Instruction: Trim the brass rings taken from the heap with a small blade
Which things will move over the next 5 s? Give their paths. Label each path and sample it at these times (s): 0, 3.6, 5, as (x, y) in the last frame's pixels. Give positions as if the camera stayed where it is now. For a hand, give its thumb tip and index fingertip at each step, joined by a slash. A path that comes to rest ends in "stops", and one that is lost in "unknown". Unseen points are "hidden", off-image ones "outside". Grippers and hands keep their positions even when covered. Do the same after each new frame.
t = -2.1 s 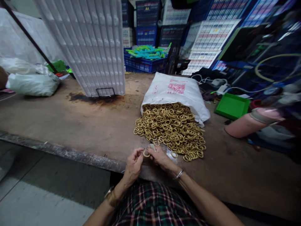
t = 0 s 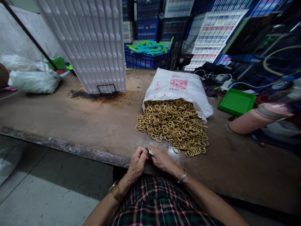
small blade with white handle: (150, 152) (152, 144) (150, 151)
left hand: (147, 150)/(146, 156) (148, 149)/(149, 150) (148, 149)/(147, 155)
right hand: (153, 156)/(148, 154) (144, 146)/(146, 148) (153, 154)/(149, 154)

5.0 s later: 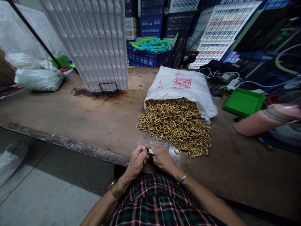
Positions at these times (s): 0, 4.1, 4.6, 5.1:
small blade with white handle: (150, 151) hidden (156, 143) (151, 151)

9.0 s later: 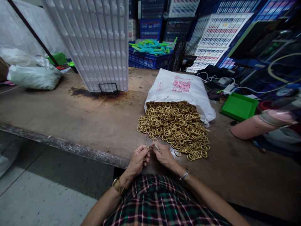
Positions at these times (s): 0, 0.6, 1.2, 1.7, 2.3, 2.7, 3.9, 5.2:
small blade with white handle: (157, 148) (153, 148) (157, 139) (156, 146) (157, 144) (156, 145) (153, 145) (163, 141)
brass ring: hidden hidden hidden (151, 146) (149, 148) (149, 148) (155, 152) hidden
left hand: (149, 147)/(147, 152) (152, 150)/(150, 156) (146, 145)/(147, 147) (151, 146)/(150, 150) (149, 146)/(148, 150) (150, 149)/(150, 152) (153, 154)/(151, 159) (147, 146)/(146, 149)
right hand: (154, 148)/(152, 150) (157, 152)/(153, 151) (158, 142)/(156, 138) (153, 146)/(153, 149) (151, 144)/(152, 150) (151, 146)/(151, 150) (155, 149)/(153, 149) (159, 142)/(158, 145)

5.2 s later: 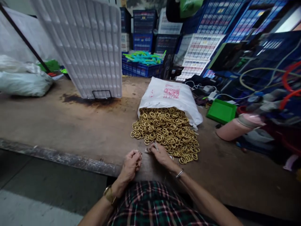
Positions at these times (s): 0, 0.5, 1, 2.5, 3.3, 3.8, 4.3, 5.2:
small blade with white handle: (156, 146) (154, 149) (151, 151) (146, 153) (149, 140) (151, 142) (159, 150) (154, 153)
brass ring: (149, 149) (148, 158) (145, 156) (141, 158) hidden hidden hidden hidden
brass ring: hidden hidden hidden hidden (146, 142) (147, 143) (151, 151) (149, 158)
handful of brass rings: hidden hidden hidden (137, 172) (134, 167) hidden hidden hidden
left hand: (141, 151)/(140, 155) (148, 159)/(151, 158) (146, 157)/(146, 162) (142, 158)/(141, 164) (139, 157)/(141, 156) unknown
right hand: (152, 147)/(151, 150) (147, 152)/(149, 153) (145, 153)/(146, 158) (150, 157)/(148, 156) (154, 142)/(151, 140) (152, 149)/(150, 144) (152, 153)/(151, 154) (149, 153)/(149, 161)

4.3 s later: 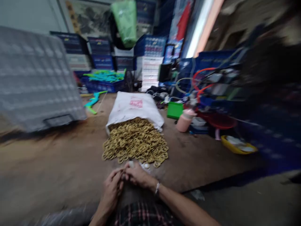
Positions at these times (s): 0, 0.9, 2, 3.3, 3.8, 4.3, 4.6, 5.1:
small blade with white handle: (131, 164) (127, 170) (125, 183) (149, 182) (162, 164) (146, 160) (137, 157) (149, 153)
brass ring: (123, 170) (122, 179) (119, 184) hidden hidden hidden hidden hidden
left hand: (123, 174)/(125, 171) (122, 178)/(122, 185) (120, 183)/(119, 191) unknown
right hand: (124, 172)/(124, 173) (122, 173)/(124, 181) (126, 185)/(123, 190) (152, 185)/(147, 179) (159, 166)/(160, 158) (147, 162)/(147, 153) (138, 159)/(138, 154) (148, 152)/(146, 149)

